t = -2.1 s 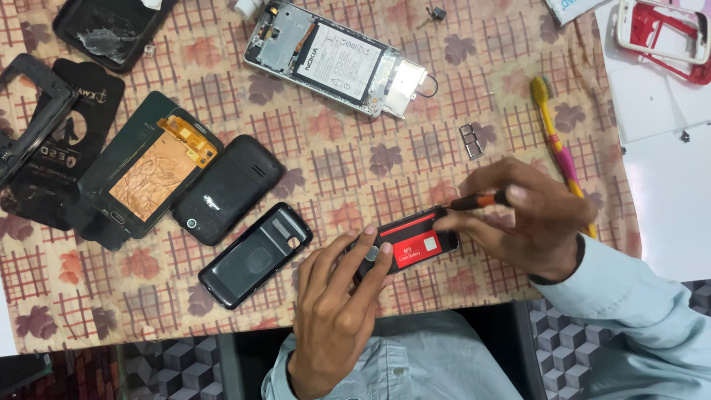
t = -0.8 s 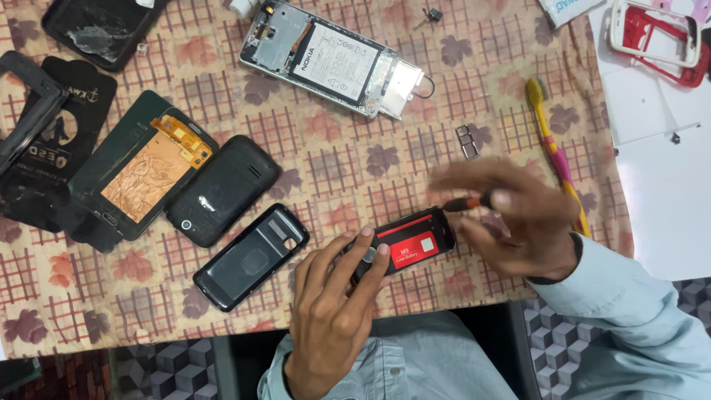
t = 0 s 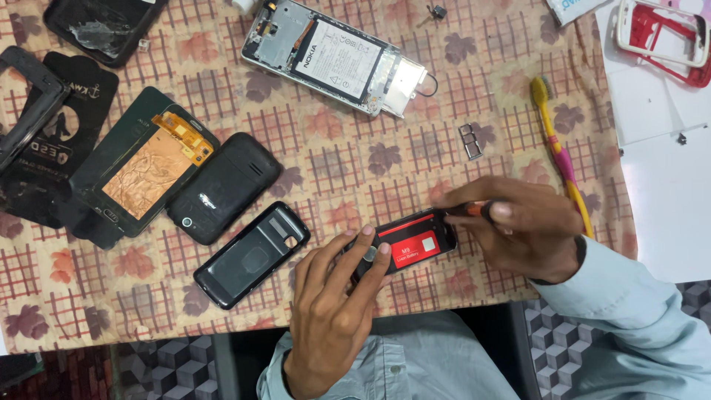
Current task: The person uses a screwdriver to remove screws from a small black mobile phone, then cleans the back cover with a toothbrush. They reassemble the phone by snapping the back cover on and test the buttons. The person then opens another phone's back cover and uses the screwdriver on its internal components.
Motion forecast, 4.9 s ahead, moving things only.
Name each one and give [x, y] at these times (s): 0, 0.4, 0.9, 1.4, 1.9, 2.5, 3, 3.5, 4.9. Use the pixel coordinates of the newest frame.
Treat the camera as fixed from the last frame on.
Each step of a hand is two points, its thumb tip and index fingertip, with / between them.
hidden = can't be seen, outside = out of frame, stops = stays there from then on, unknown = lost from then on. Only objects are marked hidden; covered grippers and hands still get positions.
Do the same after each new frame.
orange and black screwdriver: [468, 209] [468, 205] [484, 197] [554, 183] [535, 243] [501, 305] [504, 311] [487, 318] [480, 313]
left hand: [373, 283]/[383, 249] [370, 283]/[381, 249] [374, 285]/[381, 250] [357, 294]/[386, 240] [435, 273]/[418, 226] [416, 302]/[411, 237] [416, 307]/[410, 242] stops
right hand: [446, 218]/[483, 186] [444, 211]/[492, 184] [453, 212]/[541, 182] [506, 206]/[614, 161] [517, 251]/[590, 233] [480, 323]/[484, 292] [463, 314]/[474, 290] [515, 338]/[460, 302] [441, 327]/[464, 297]

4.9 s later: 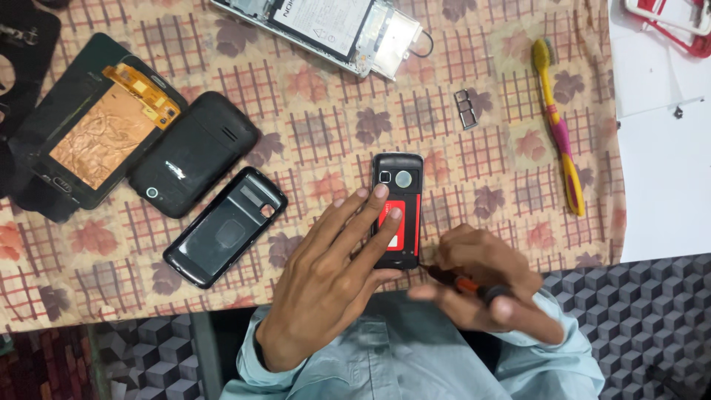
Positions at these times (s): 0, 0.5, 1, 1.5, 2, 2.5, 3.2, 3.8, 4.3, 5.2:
small black phone with red battery: [397, 211] [397, 213] [397, 213] [391, 209] [396, 208] [392, 208] [409, 212] [415, 218] [419, 212] [417, 207]
glossy black phone back cover: [226, 227] [226, 227] [226, 227] [226, 227] [226, 227] [226, 227] [226, 227] [226, 227] [236, 221] [398, 265]
orange and black screwdriver: [462, 283] [470, 276] [481, 279] [440, 281] [430, 297] [482, 278] [543, 178] [519, 177] [514, 181] [514, 181]
left hand: [393, 277]/[394, 214] [400, 283]/[397, 219] [393, 280]/[395, 213] [385, 272]/[386, 208] [368, 268]/[388, 210] [387, 276]/[387, 214] [423, 280]/[399, 208] [391, 268]/[373, 219] [250, 247]/[249, 231] [339, 310]/[316, 243]
right hand: [421, 297]/[447, 267] [416, 288]/[514, 292] [450, 279]/[536, 282] [411, 275]/[473, 279] [399, 291]/[407, 273] [477, 294]/[557, 288] [513, 202]/[572, 144] [478, 219]/[491, 198] [456, 238]/[464, 230] [456, 269]/[468, 258]

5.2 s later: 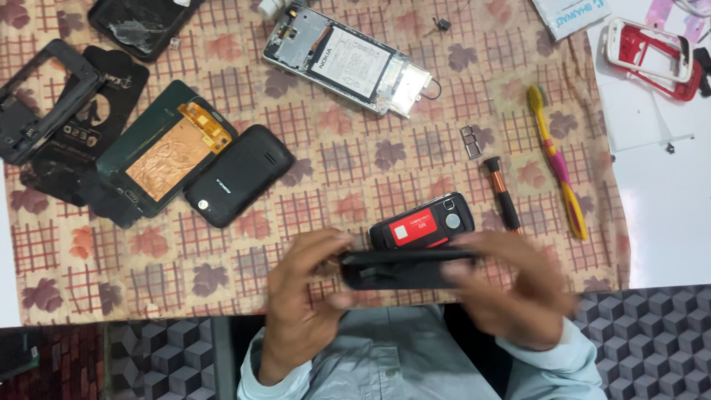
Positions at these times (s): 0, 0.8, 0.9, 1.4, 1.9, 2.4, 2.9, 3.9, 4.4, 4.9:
glossy black phone back cover: [407, 269] [428, 255] [430, 254] [441, 247] [403, 347] [392, 305] [344, 276] [250, 289] [278, 289] [324, 313]
yellow and pink toothbrush: [557, 162] [557, 162] [557, 162] [557, 162] [557, 162] [559, 164] [525, 245] [391, 315] [389, 323] [411, 314]
left hand: [358, 292]/[341, 244] [399, 288]/[386, 222] [398, 278]/[390, 223] [424, 324]/[384, 227] [374, 346]/[434, 267] [368, 328]/[424, 258] [304, 274]/[348, 221] [192, 325]/[197, 246] [220, 302]/[263, 232] [281, 301]/[352, 253]
right hand: [457, 279]/[465, 264] outside/[412, 383] [488, 368]/[425, 332] [499, 276]/[450, 262] [435, 299]/[437, 292] [546, 160]/[563, 138] [516, 255]/[514, 256] [383, 330]/[342, 299] [395, 336]/[355, 318] [405, 348]/[379, 321]

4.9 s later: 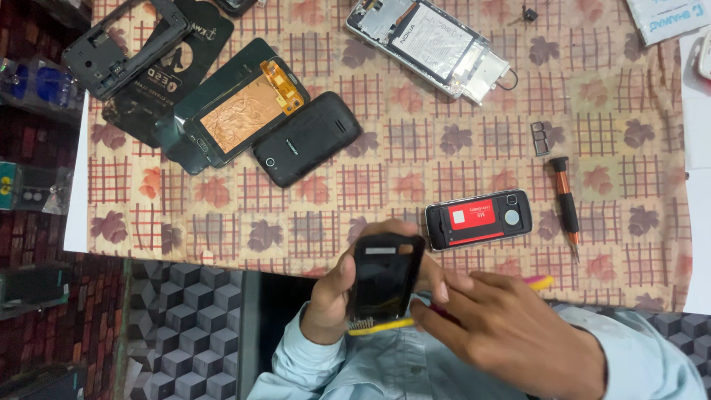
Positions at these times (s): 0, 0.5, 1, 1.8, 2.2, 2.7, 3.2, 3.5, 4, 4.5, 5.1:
glossy black phone back cover: [383, 280] [380, 265] [393, 290] [381, 276] [389, 289] [373, 283] [378, 289] [301, 277] [298, 316] [330, 280] [361, 276]
yellow and pink toothbrush: [450, 308] [461, 288] [542, 259] [466, 284] [455, 281] [438, 315] [452, 295] [417, 308] [426, 317] [417, 335] [421, 321]
left hand: [347, 260]/[417, 227] [343, 247]/[403, 211] [375, 271]/[441, 255] [356, 300]/[364, 231] [376, 320]/[373, 247] [340, 311]/[350, 242] [343, 308]/[360, 245] [264, 313]/[261, 249] [259, 362]/[241, 324] [280, 302]/[299, 238] [316, 291]/[342, 234]
right hand: [448, 335]/[424, 304] [455, 321]/[441, 299] [489, 275]/[505, 269] [443, 286]/[442, 277] [432, 272]/[432, 256] [410, 305]/[413, 283] [426, 286]/[432, 275] [396, 303]/[400, 285] [403, 317]/[400, 301] [398, 319]/[400, 300] [400, 309]/[402, 293]

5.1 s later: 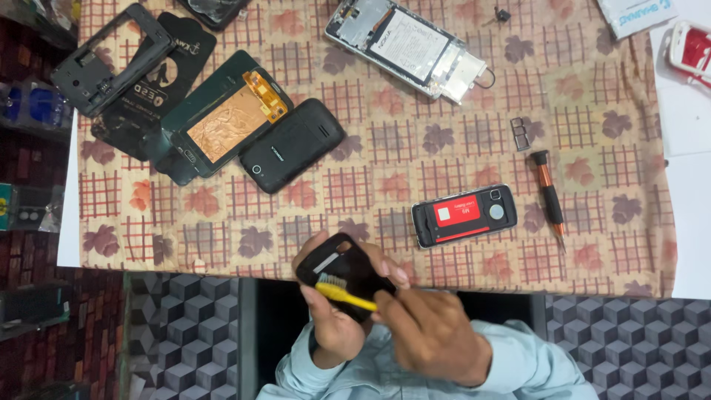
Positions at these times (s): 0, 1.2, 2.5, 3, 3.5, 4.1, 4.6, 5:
glossy black phone back cover: [342, 276] [377, 275] hidden [404, 320] [426, 293] [408, 325] [429, 303] [432, 306]
yellow and pink toothbrush: [400, 316] [443, 292] [650, 169] [660, 170] stops
left hand: [298, 293]/[322, 235] [354, 285]/[375, 231] unknown
right hand: [386, 308]/[388, 292] [432, 281]/[433, 266] [635, 185]/[672, 162] [447, 354]/[447, 303] [464, 325]/[494, 274] [441, 363]/[434, 366] [413, 347]/[409, 342] [450, 328]/[433, 315]

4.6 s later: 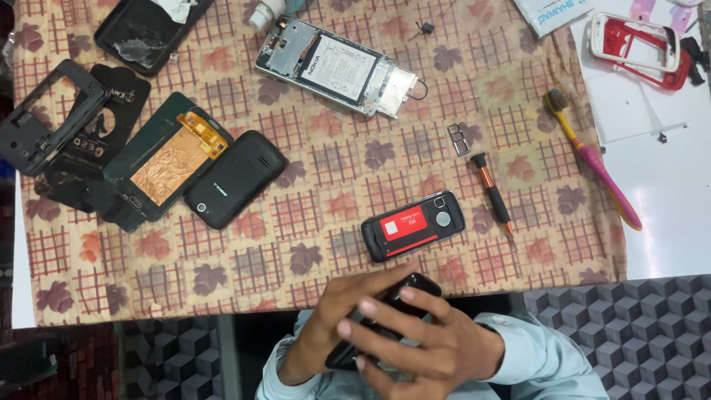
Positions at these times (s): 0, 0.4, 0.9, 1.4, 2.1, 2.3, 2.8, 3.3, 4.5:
small black phone with red battery: [413, 227] [413, 227] [420, 237] [420, 232] [418, 231] [417, 234] [401, 256] [394, 271] [391, 292]
glossy black phone back cover: [383, 320] [384, 324] [418, 236] [420, 230] [418, 228] [417, 231] [401, 249] [393, 263] [389, 285]
left hand: [394, 332]/[406, 264] [385, 323]/[405, 275] [394, 275]/[384, 215] [387, 275]/[374, 219] [382, 268]/[373, 225] [384, 271]/[374, 227] [365, 262]/[355, 244] [375, 283]/[367, 256] [364, 306]/[363, 277]
right hand: [372, 366]/[367, 362] [405, 343]/[384, 334] [432, 266]/[409, 226] [459, 245]/[444, 199] [461, 245]/[448, 200] [460, 249]/[443, 204] [441, 252]/[432, 221] [418, 269]/[417, 242] [421, 277]/[401, 256]

